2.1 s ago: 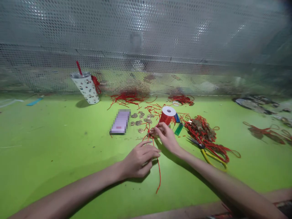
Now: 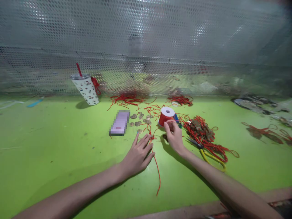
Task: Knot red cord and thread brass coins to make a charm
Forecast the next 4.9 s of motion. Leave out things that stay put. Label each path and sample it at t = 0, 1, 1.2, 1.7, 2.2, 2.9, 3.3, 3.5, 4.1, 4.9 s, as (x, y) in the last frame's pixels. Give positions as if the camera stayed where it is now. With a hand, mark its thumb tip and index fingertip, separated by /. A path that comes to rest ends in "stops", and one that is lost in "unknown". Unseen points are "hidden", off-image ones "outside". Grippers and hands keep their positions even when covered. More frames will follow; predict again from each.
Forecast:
left hand: (154, 153)/(154, 147) (152, 150)/(154, 142) (148, 150)/(145, 148) (145, 140)/(144, 141) (145, 140)/(144, 140) (146, 146)/(146, 144) (149, 147)/(148, 141) (149, 149)/(149, 142) (148, 144)/(148, 146) (150, 127)/(147, 127)
right hand: (164, 123)/(165, 126) (167, 130)/(164, 134) (160, 136)/(158, 140) (145, 154)/(146, 154) (142, 157)/(145, 157) (150, 148)/(150, 150) (152, 148)/(149, 145) (152, 148)/(149, 147) (151, 147)/(149, 147) (151, 151)/(148, 149)

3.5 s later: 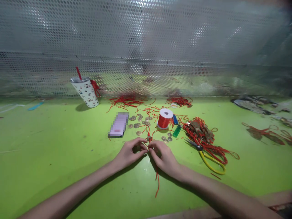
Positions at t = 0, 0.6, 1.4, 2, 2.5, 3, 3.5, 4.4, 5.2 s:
left hand: (148, 151)/(148, 144) (147, 145)/(147, 147) (149, 129)/(146, 128) (151, 126)/(149, 125) (145, 140)/(144, 141) (145, 145)/(149, 141) (153, 146)/(151, 148) (151, 147)/(153, 147) (149, 150)/(151, 148)
right hand: (151, 149)/(148, 149) (150, 149)/(148, 148) (150, 153)/(147, 151) (150, 160)/(146, 158) (158, 133)/(156, 130) (156, 137)/(156, 139) (152, 139)/(153, 144) (155, 144)/(156, 146) (151, 145)/(153, 151)

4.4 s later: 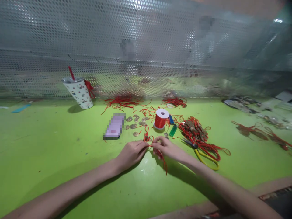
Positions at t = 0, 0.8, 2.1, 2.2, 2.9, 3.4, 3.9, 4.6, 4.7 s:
left hand: (148, 148)/(150, 148) (146, 151)/(148, 149) (147, 145)/(145, 138) (149, 144)/(148, 138) (151, 143)/(152, 143) (149, 144)/(150, 143) (148, 145)/(148, 146) (145, 144)/(147, 144) (145, 144)/(147, 144)
right hand: (152, 144)/(154, 146) (148, 145)/(150, 151) (147, 142)/(149, 149) (147, 143)/(148, 149) (149, 143)/(149, 147) (150, 143)/(150, 148) (151, 143)/(151, 147) (148, 140)/(148, 144) (148, 141)/(147, 145)

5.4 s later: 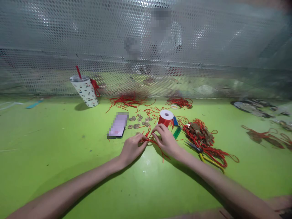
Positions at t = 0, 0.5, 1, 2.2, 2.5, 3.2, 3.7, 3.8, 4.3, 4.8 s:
left hand: (146, 141)/(147, 142) (146, 140)/(146, 141) (146, 139)/(146, 140) (149, 140)/(153, 144) (146, 137)/(149, 140) (146, 137)/(145, 144) (140, 135)/(140, 138) (139, 135)/(139, 138) (145, 141)/(143, 144) (148, 143)/(146, 145)
right hand: (153, 134)/(152, 134) (156, 141)/(158, 145) (149, 140)/(157, 147) (148, 144)/(146, 149) (144, 147)/(142, 149) (149, 138)/(146, 135) (151, 135)/(151, 138) (153, 134)/(151, 137) (154, 133)/(151, 135) (150, 140)/(149, 140)

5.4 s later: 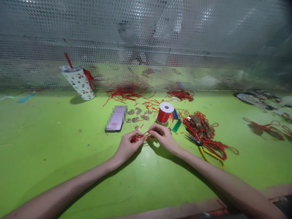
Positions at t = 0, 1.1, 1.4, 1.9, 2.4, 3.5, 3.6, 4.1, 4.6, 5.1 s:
red cord charm with brass coins: (143, 136) (145, 130) (146, 129) (146, 129) (145, 134) (142, 133) (142, 133) (143, 133) (144, 133) (146, 132)
left hand: (145, 138)/(144, 140) (144, 133)/(142, 135) (141, 129)/(139, 135) (139, 128)/(137, 133) (143, 130)/(141, 135) (142, 131)/(141, 133) (142, 132)/(142, 132) (142, 133)/(142, 134) (142, 134)/(143, 135) (139, 130)/(137, 136)
right hand: (148, 131)/(149, 134) (153, 127)/(152, 128) (155, 123)/(152, 125) (154, 125)/(153, 127) (150, 135)/(148, 138) (142, 135)/(142, 136) (141, 135)/(141, 137) (142, 134)/(142, 136) (142, 133)/(142, 135) (143, 132)/(145, 136)

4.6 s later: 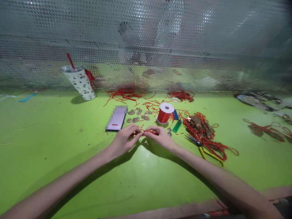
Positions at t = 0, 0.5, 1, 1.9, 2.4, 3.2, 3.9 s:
red cord charm with brass coins: (144, 133) (146, 132) (147, 132) (150, 134) (152, 133) (150, 134) (148, 135)
left hand: (142, 134)/(143, 135) (140, 130)/(138, 136) (136, 129)/(137, 129) (146, 151)/(152, 151) (151, 164)/(157, 161) (150, 134)/(149, 137) (152, 137)/(150, 138)
right hand: (143, 133)/(143, 135) (143, 132)/(146, 136) (145, 130)/(148, 135) (148, 125)/(149, 130) (150, 121)/(150, 127) (149, 125)/(149, 129) (148, 127)/(150, 132)

